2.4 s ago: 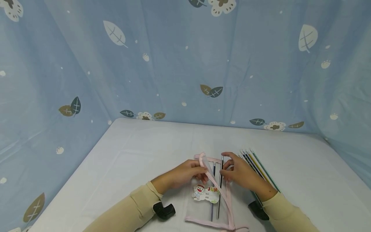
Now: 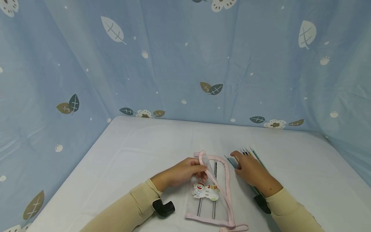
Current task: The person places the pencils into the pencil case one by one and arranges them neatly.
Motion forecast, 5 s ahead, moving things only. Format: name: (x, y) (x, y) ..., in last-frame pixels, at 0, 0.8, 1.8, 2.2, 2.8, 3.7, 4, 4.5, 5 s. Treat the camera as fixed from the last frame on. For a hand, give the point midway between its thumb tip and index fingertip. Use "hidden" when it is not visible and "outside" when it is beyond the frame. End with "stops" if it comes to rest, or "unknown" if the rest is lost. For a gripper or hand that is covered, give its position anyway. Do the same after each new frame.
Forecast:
black striped pencil: (214, 189) (214, 189) (214, 189) (214, 189) (214, 189) (214, 189) (211, 188) (207, 187) (207, 187)
green striped pencil: (245, 179) (241, 172) (229, 166) (224, 172) (220, 181) (212, 187) stops
right hand: (233, 164) (233, 156) (231, 145) (225, 152) (221, 158) (215, 166) (212, 166) (211, 167) (224, 164)

